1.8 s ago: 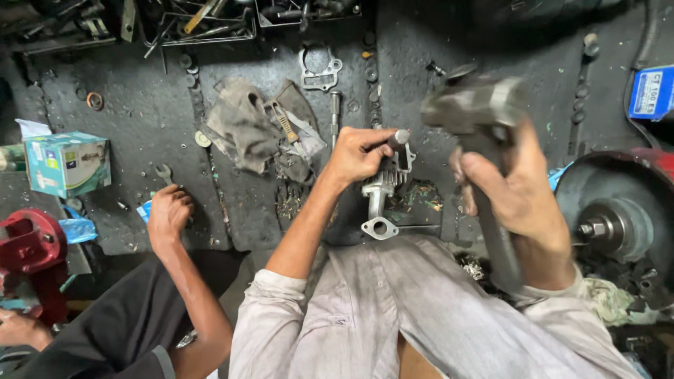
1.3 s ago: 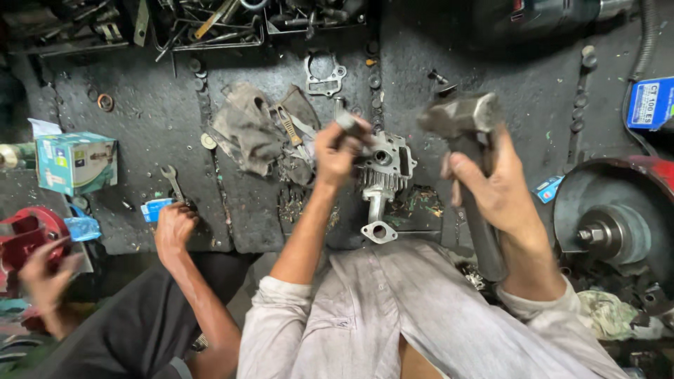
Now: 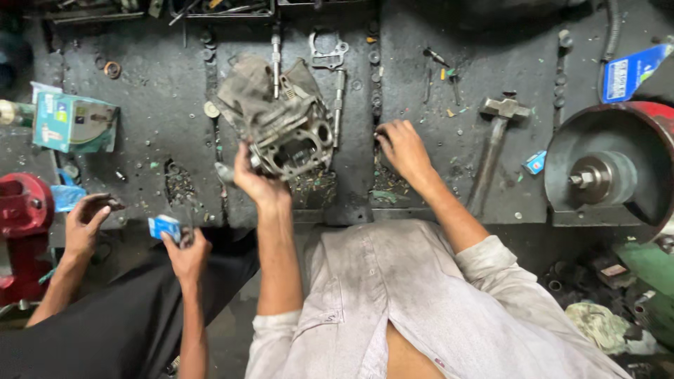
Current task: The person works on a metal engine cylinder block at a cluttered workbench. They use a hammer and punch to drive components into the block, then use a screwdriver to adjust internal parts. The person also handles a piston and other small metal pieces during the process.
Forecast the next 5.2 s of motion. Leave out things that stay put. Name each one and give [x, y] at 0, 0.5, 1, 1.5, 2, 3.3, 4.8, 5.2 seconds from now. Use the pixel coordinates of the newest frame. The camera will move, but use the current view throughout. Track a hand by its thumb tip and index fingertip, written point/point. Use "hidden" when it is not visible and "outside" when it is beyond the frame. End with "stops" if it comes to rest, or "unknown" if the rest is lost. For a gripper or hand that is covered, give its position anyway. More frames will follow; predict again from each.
metal engine cylinder head with intake pipe: [290, 139] [340, 172] [388, 152] [408, 169] [415, 169] [406, 163] stops
small metal valve guide: [379, 134] [413, 149] [472, 174] [446, 165] [446, 166] [340, 231] [278, 165] [57, 214]
left hand: [239, 146]/[252, 136] [301, 158]/[310, 155] [357, 110]/[373, 123] [423, 120]/[403, 119] [403, 203]/[422, 146] [338, 237]/[332, 229] [264, 167]/[268, 163] [36, 218]/[42, 210]
right hand: [378, 140]/[380, 127] [421, 154]/[422, 145] [482, 174]/[473, 170] [456, 169]/[456, 148] [448, 170]/[448, 152] [343, 230]/[336, 219] [288, 146]/[277, 135] [311, 133]/[307, 125]

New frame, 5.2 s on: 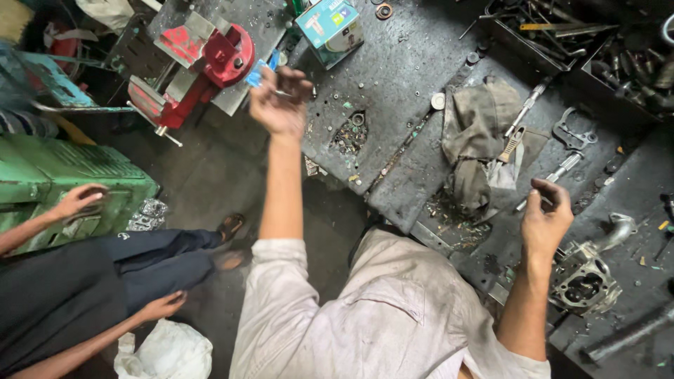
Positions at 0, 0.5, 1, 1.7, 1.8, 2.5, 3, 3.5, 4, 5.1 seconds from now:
small metal valve guide: [280, 93] [234, 29] hidden hidden hidden hidden hidden hidden hidden hidden
small metal valve guide: hidden hidden hidden hidden hidden hidden [613, 296] [641, 313] [670, 325] [666, 313]
left hand: [267, 83]/[274, 80] [266, 23]/[258, 24] [271, 10]/[262, 14] [529, 208]/[527, 194] [497, 198]/[498, 183] [481, 287]/[497, 280] [595, 298]/[601, 289] [631, 310]/[644, 302] [654, 327]/outside [646, 311]/[659, 300]
right hand: [535, 191]/[538, 182] [522, 204]/[522, 196] [507, 210]/[505, 202] [581, 262]/[566, 254] [593, 277]/[578, 272] [628, 307]/[625, 306] [626, 310]/[628, 307] [638, 321]/[654, 315] [653, 328]/[671, 331] outside

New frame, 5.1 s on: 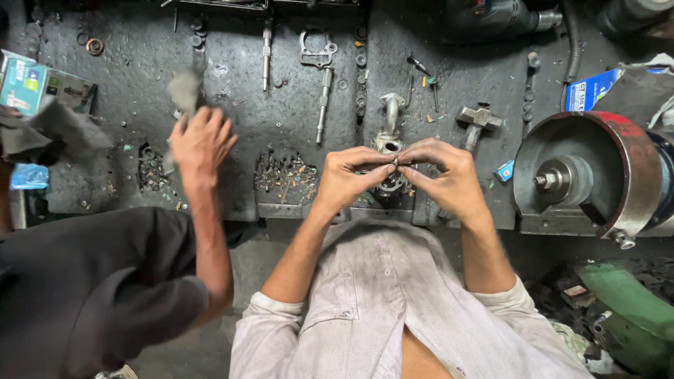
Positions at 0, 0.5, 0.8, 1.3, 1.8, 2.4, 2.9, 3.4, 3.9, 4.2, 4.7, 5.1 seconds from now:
long steel punch: [323, 105] [323, 105] [323, 105] [323, 105] [323, 105] [323, 105] [323, 105] [323, 105] [326, 92] [342, 100] [407, 112] [408, 120]
small metal valve guide: [396, 162] [396, 163] [390, 136] hidden hidden hidden hidden hidden hidden hidden hidden hidden
left hand: [388, 169]/[390, 155] [389, 168]/[393, 156] [378, 144]/[386, 132] [389, 141]/[389, 139] [386, 146]/[391, 136] [376, 169]/[388, 149] [377, 159]/[384, 151] [386, 159]/[388, 150] [329, 102]/[314, 96] [346, 96]/[344, 96] [400, 130]/[412, 112] [403, 137]/[409, 117]
right hand: [405, 170]/[405, 157] [403, 170]/[404, 156] [463, 134]/[468, 132] [445, 163]/[450, 158] [448, 163]/[453, 159] [445, 161]/[449, 156] [433, 154]/[434, 149] [436, 157]/[435, 151] [444, 162]/[443, 156] [461, 154]/[460, 151] [461, 143]/[491, 129] [460, 132]/[506, 113]

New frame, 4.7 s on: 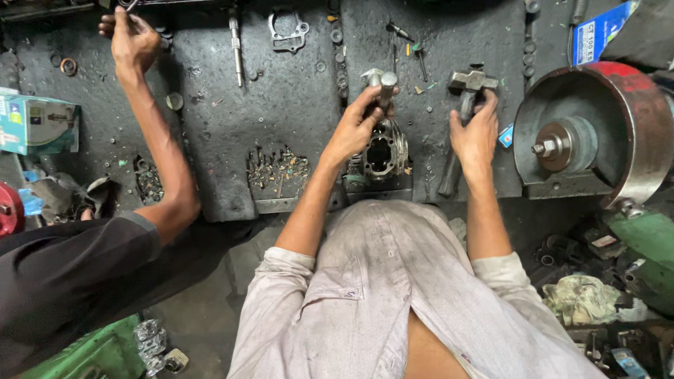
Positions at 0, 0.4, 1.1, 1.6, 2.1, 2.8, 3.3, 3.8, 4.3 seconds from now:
heavy steel hammer: [467, 105] [466, 107] [490, 85] [426, 107] [407, 110] [450, 89] [432, 125] [426, 128] [551, 79]
long steel punch: [386, 91] [390, 99] [385, 93] [381, 102] [381, 104] [388, 114] stops
left hand: [383, 111]/[393, 90] [386, 118]/[390, 96] [406, 98]/[391, 112] [404, 103]/[400, 112] [400, 107]/[402, 110] [408, 122]/[391, 132] [408, 125]/[404, 133] [407, 128]/[407, 132] [408, 127]/[394, 136]
right hand: [454, 114]/[485, 94] [451, 101]/[500, 74] [489, 73]/[489, 37] [409, 78]/[406, 52] [391, 90]/[395, 52] [433, 83]/[450, 29] [424, 107]/[427, 74] [416, 106]/[419, 77] [545, 96]/[541, 44]

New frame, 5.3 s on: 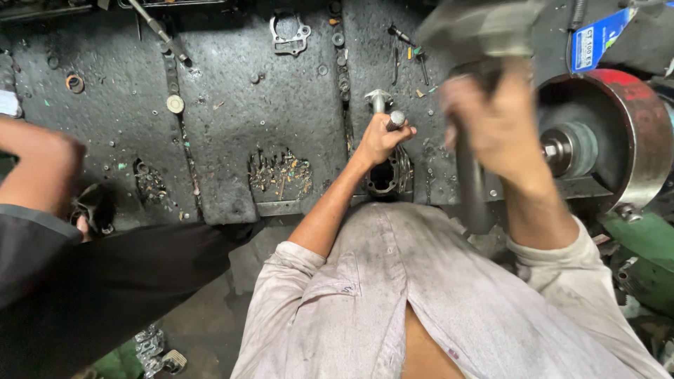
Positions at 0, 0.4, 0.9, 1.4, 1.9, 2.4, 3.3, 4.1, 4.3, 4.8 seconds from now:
heavy steel hammer: [476, 79] [456, 129] [428, 133] [579, 125] [434, 146] [510, 93] [450, 107] [446, 114] [427, 140] [530, 92]
left hand: [413, 129]/[398, 139] [410, 134]/[402, 140] [405, 130]/[408, 134] [409, 128]/[397, 138] [404, 130]/[401, 137] stops
right hand: [451, 95]/[458, 63] [441, 125]/[444, 97] [421, 117]/[426, 87] [595, 118]/[521, 99] [415, 123]/[413, 95] [512, 94]/[476, 89] [434, 121]/[439, 101] [423, 129]/[433, 91] [411, 135]/[412, 99] [493, 78]/[508, 55]

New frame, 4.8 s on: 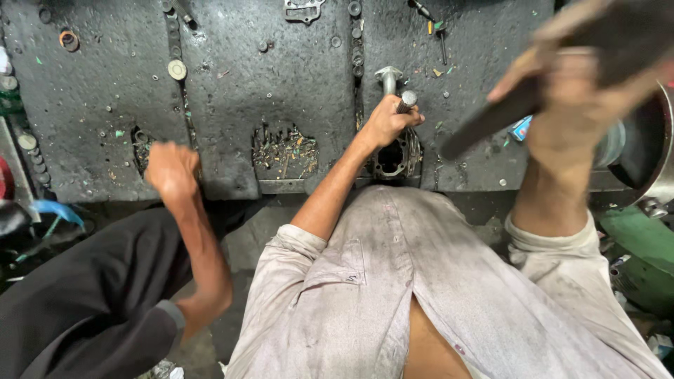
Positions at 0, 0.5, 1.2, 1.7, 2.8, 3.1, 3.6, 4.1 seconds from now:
metal engine cylinder head with intake pipe: [395, 155] [395, 155] [395, 155] [395, 155] [395, 155] [397, 146] [391, 85] [384, 103]
heavy steel hammer: [579, 68] [484, 99] [451, 125] [472, 88] [492, 110] stops
long steel punch: [405, 102] [405, 98] [404, 106] [402, 104] [302, 40] stops
left hand: [417, 118]/[408, 124] [418, 119]/[402, 123] [418, 120]/[404, 123] [416, 119]/[399, 126] [391, 90]/[371, 76] [412, 97]/[383, 79] [363, 150]/[345, 135] [354, 152]/[342, 127]
right hand: [537, 52]/[554, 27] [464, 120]/[478, 58] [435, 118]/[438, 74] [446, 97]/[465, 53] [466, 112]/[481, 87] [460, 92]/[461, 79] [447, 48]/[458, 18] [446, 42]/[456, 18]

